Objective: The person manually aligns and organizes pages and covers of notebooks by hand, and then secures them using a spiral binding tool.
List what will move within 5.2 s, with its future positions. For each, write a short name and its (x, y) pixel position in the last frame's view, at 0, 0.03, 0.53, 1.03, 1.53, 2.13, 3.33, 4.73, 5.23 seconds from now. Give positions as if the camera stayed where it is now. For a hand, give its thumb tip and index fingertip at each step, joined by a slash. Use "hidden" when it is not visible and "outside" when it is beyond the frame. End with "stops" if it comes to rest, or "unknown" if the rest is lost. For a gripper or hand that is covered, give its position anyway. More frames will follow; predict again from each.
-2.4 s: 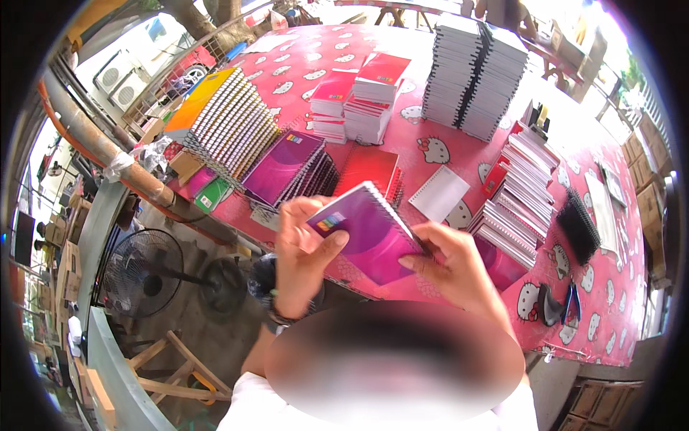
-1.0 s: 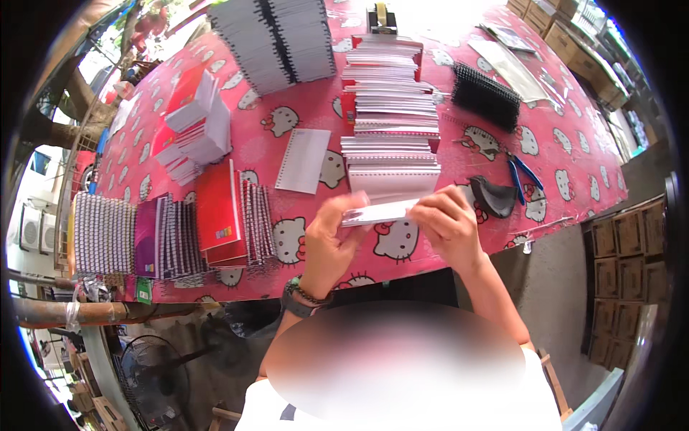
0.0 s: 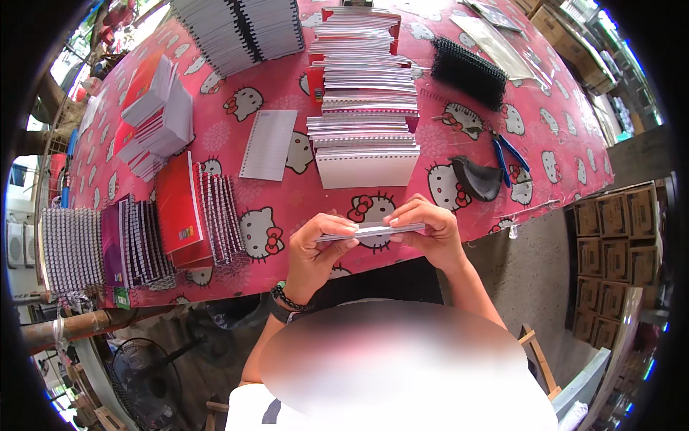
stack of punched lined pages: (371, 231) (372, 231) (364, 201) (378, 168) (380, 177) (356, 241) (314, 238) (357, 220) (402, 216)
loose purple front cover: hidden hidden (366, 216) (383, 180) (384, 189) hidden hidden (339, 229) (311, 228)
white punched back cover: (368, 171) (368, 171) (368, 171) hidden hidden hidden (454, 152) stops
left hand: (356, 242)/(350, 233) (356, 241)/(349, 233) (336, 221)/(326, 210) (351, 179)/(362, 160) (352, 186)/(362, 173) (344, 239)/(331, 210) (306, 249)/(320, 213) (379, 268)/(325, 193) (266, 233)/(248, 201)
right hand: (391, 239)/(393, 225) (390, 239)/(393, 226) (394, 222)/(395, 208) (410, 200)/(416, 188) (410, 202)/(415, 189) (349, 243)/(350, 223) (472, 139)/(480, 124) (359, 236)/(358, 222) (422, 206)/(418, 196)

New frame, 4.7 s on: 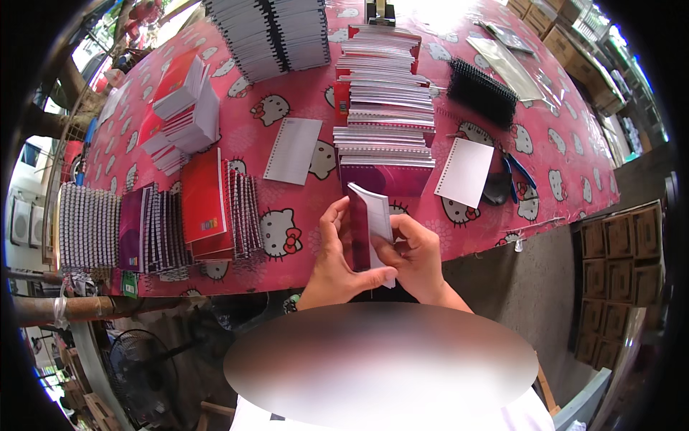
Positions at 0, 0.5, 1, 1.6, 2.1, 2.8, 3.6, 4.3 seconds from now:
stack of punched lined pages: (375, 224) (416, 224) (396, 232) (381, 231) (371, 260) (367, 267) (364, 265) (360, 264)
loose purple front cover: (358, 231) (331, 229) (309, 229) stops
left hand: (392, 271)/(347, 197) (287, 231)/(273, 200) (387, 249)/(371, 213) (376, 243)/(357, 221) (375, 272)/(362, 252) (375, 278)/(361, 254) (369, 278)/(359, 256) (353, 269)/(363, 244)
right hand: (376, 240)/(376, 226) (435, 215)/(432, 206) (394, 244)/(399, 226) (395, 241)/(399, 228) (370, 259)/(376, 240) (373, 261)/(372, 243) (370, 255)/(368, 244) (373, 251)/(377, 226)

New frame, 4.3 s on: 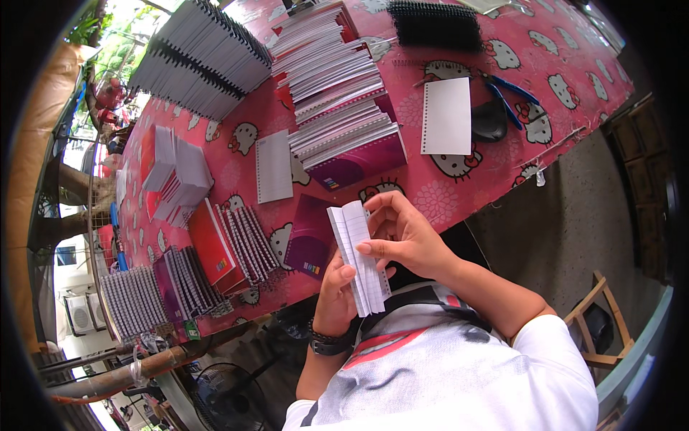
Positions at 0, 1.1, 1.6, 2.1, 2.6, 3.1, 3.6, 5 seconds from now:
left hand: (350, 267)/(366, 232) (369, 271)/(351, 248) (359, 273)/(356, 244) (379, 273)/(352, 251) (374, 275)/(351, 249) stops
right hand: (363, 243)/(366, 214) (361, 255)/(370, 239) (363, 244)/(369, 230) (360, 264)/(373, 238) (361, 257)/(376, 238) (362, 257)/(376, 237) (371, 236)/(365, 210) (365, 246)/(377, 238)

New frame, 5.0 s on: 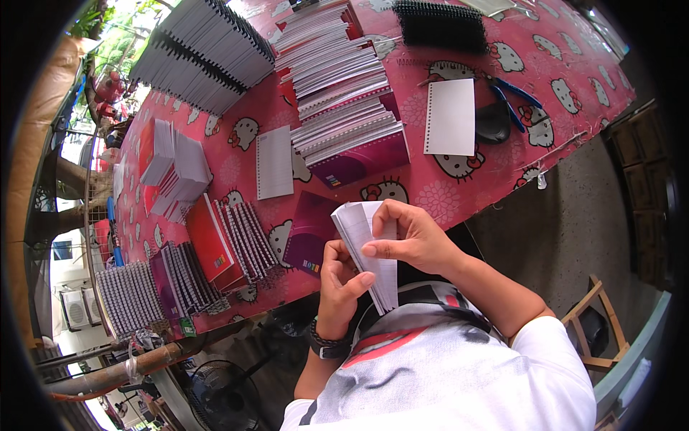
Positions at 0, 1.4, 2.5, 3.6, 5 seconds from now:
right hand: (367, 245)/(379, 237) (364, 257)/(382, 238) (363, 263)/(382, 235) (365, 251)/(384, 237) (364, 262)/(387, 241)

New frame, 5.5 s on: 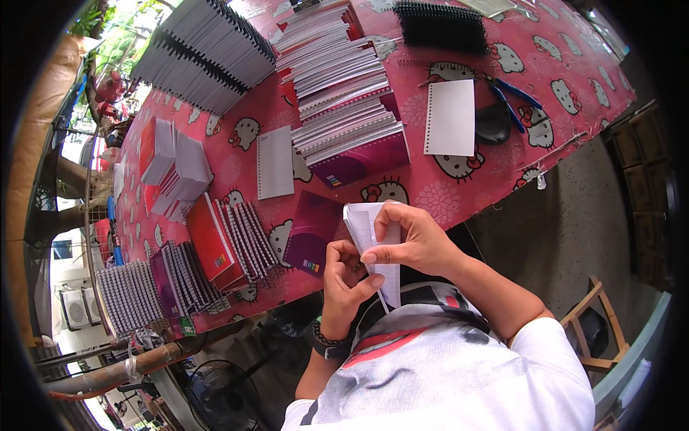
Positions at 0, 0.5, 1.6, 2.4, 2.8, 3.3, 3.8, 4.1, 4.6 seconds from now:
left hand: (381, 277)/(355, 247) (378, 277)/(356, 245) (382, 276)/(356, 248) (376, 278)/(357, 245) (367, 273)/(361, 242) stops

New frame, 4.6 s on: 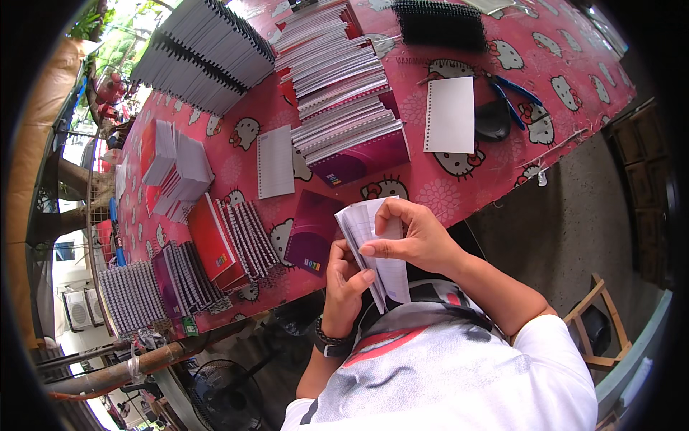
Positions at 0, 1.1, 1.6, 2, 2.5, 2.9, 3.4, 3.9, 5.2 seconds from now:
right hand: (363, 252)/(384, 235) (374, 246)/(372, 235) (364, 266)/(386, 241) (364, 264)/(386, 241) (365, 261)/(386, 240) (364, 260)/(384, 239) (362, 264)/(383, 238) (363, 268)/(382, 239) (364, 270)/(377, 242)

